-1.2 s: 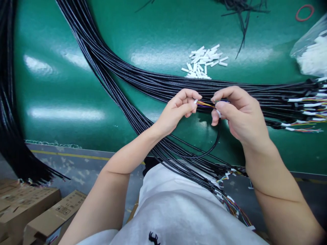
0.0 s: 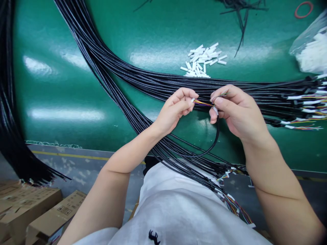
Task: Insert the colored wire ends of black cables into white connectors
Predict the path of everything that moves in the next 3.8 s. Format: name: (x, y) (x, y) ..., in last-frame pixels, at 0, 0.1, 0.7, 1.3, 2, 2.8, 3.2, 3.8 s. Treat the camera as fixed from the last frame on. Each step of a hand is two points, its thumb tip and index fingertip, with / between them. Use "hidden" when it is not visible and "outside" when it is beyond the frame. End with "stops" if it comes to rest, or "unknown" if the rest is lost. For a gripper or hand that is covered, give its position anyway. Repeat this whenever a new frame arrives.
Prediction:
small white connector: (193, 100) (193, 100) (197, 103) (198, 104) (197, 105) (197, 108) (197, 103) (196, 105)
left hand: (197, 101)/(194, 97) (197, 100)/(194, 97) (202, 102)/(200, 100) (204, 105)/(202, 102) (205, 113)/(206, 103) (208, 118)/(206, 101) (202, 110)/(200, 93) (207, 108)/(204, 102)
right hand: (210, 99)/(213, 100) (209, 100)/(212, 101) (209, 106)/(213, 108) (216, 106)/(212, 111) (209, 109)/(205, 114) (210, 102)/(212, 102) (206, 113)/(207, 112) (208, 107)/(210, 108)

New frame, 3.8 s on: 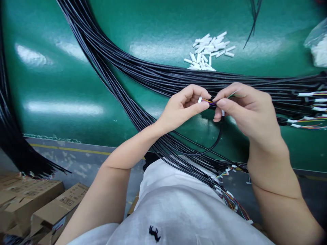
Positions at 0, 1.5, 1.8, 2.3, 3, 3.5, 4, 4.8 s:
small white connector: (200, 100) (206, 101) (207, 102) (207, 102) (206, 103) (200, 98) hidden hidden
left hand: (213, 104)/(209, 98) (212, 105)/(208, 97) (213, 106)/(207, 98) (212, 108)/(207, 98) (214, 110)/(206, 100) (206, 99)/(205, 96) (215, 98)/(203, 99) (213, 98)/(203, 99)
right hand: (213, 103)/(215, 104) (216, 104)/(215, 109) (217, 104)/(216, 109) (216, 106)/(215, 109) (212, 104)/(211, 109) (220, 90)/(226, 97) (214, 98)/(218, 98) (218, 96)/(220, 95)

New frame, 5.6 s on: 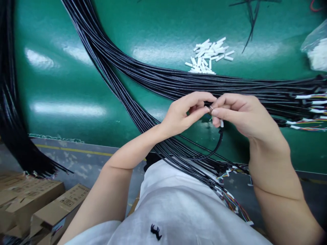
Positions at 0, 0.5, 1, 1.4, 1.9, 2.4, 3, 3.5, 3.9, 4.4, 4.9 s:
left hand: (210, 110)/(213, 104) (211, 106)/(205, 104) (210, 106)/(208, 100) (211, 106)/(209, 99) (212, 108)/(208, 103) (207, 102)/(205, 95) (208, 102)/(202, 102) (209, 101)/(209, 97) (210, 100)/(208, 98) (210, 100)/(208, 99) (213, 105)/(207, 102)
right hand: (207, 111)/(213, 114) (212, 106)/(211, 109) (212, 107)/(210, 109) (214, 106)/(211, 107) (211, 106)/(209, 111) (213, 105)/(214, 110) (209, 107)/(209, 110) (212, 106)/(211, 110) (213, 105)/(209, 109) stops

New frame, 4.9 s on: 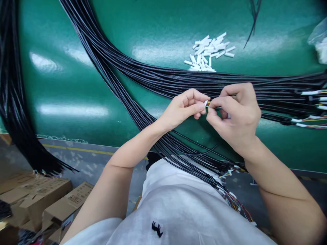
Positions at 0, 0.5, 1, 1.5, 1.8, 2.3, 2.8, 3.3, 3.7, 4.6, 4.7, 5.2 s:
black cable with colored wire ends: (213, 148) (228, 161) (221, 156) (221, 156) (221, 156) (221, 156) hidden hidden hidden hidden hidden hidden
small white connector: (206, 103) (252, 117) hidden hidden hidden hidden hidden hidden hidden hidden hidden hidden
black cable with colored wire ends: hidden hidden (235, 110) (224, 108) (238, 118) (240, 141) (217, 140) (202, 145) (201, 143) (203, 143) stops
left hand: (213, 104)/(207, 101) (213, 116)/(214, 111) (198, 113)/(202, 107) (193, 106)/(188, 106) (190, 114)/(199, 110) unknown
right hand: (212, 104)/(208, 109) (246, 126)/(255, 123) (263, 162)/(264, 162) (224, 139)/(219, 133) (270, 120)/(256, 102) (298, 101)/(291, 113) (219, 115)/(222, 130) (194, 124)/(201, 133) (195, 120)/(199, 128) (205, 99)/(211, 102) (204, 98)/(211, 104) (207, 102)/(207, 102)

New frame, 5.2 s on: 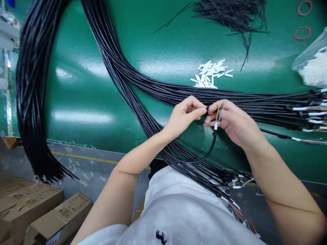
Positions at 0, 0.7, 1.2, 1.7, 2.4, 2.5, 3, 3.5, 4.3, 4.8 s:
black cable with colored wire ends: (210, 151) (211, 148) (217, 144) (211, 149) (210, 149) (210, 149) (211, 148) stops
small white connector: hidden hidden hidden (206, 113) (206, 114) (206, 115) (201, 108) (200, 108) hidden hidden
left hand: (214, 109)/(203, 110) (217, 81)/(220, 82) (219, 78)/(223, 77) (213, 114)/(209, 110) (216, 116)/(208, 113) (216, 118)/(208, 114) (210, 108)/(204, 108) (208, 107)/(203, 108) (207, 107)/(203, 108) (205, 106)/(201, 107)
right hand: (212, 114)/(212, 114) (211, 111)/(211, 114) (218, 105)/(219, 108) (217, 114)/(217, 118) (215, 114)/(214, 119) (214, 114)/(213, 119) (213, 111)/(215, 112) (217, 107)/(218, 109) (227, 98)/(221, 103) (222, 103)/(221, 102)

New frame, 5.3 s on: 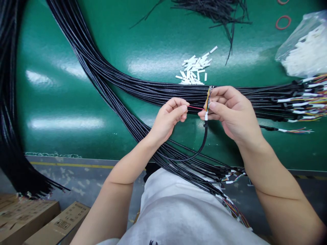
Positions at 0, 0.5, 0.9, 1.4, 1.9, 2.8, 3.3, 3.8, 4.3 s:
black cable with colored wire ends: (202, 147) (203, 148) (205, 153) (205, 153) (202, 151) stops
left hand: (191, 104)/(187, 105) (195, 106)/(189, 108) (201, 111)/(197, 109) (202, 112)/(197, 113) (201, 112)/(193, 113) (197, 110)/(189, 116) (193, 104)/(192, 104) (200, 112)/(198, 110) (199, 113)/(198, 112)
right hand: (204, 102)/(209, 95) (206, 103)/(213, 98) (197, 114)/(203, 111) (194, 112)/(204, 112) (198, 112)/(200, 114) (202, 112)/(200, 114) (201, 118)/(202, 121) (203, 116)/(206, 120) (205, 114)/(206, 119)

